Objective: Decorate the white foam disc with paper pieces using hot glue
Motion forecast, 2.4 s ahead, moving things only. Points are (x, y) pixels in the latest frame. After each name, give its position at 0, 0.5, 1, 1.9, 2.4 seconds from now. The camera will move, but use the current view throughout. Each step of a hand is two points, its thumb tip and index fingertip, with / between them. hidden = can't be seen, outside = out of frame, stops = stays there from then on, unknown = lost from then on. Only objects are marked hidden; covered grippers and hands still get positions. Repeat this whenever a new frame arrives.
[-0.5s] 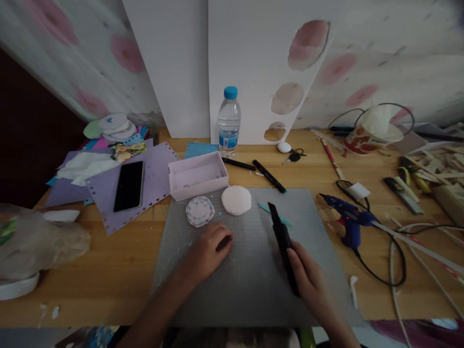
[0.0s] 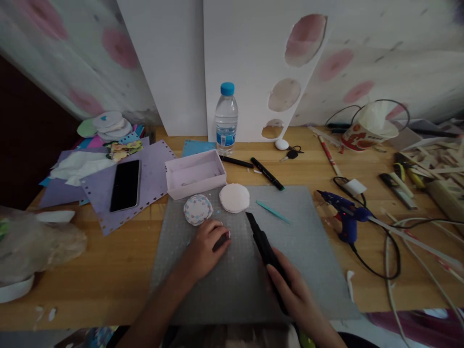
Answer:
black utility knife: (268, 257) (257, 259) (257, 259) (250, 264) (248, 263)
tiny white foam piece: (229, 235) (226, 230) (225, 228) (222, 224) (222, 223)
right hand: (270, 268)/(264, 248) (260, 275)/(255, 257) (260, 273)/(254, 259) (255, 278)/(248, 261) (255, 281)/(249, 255)

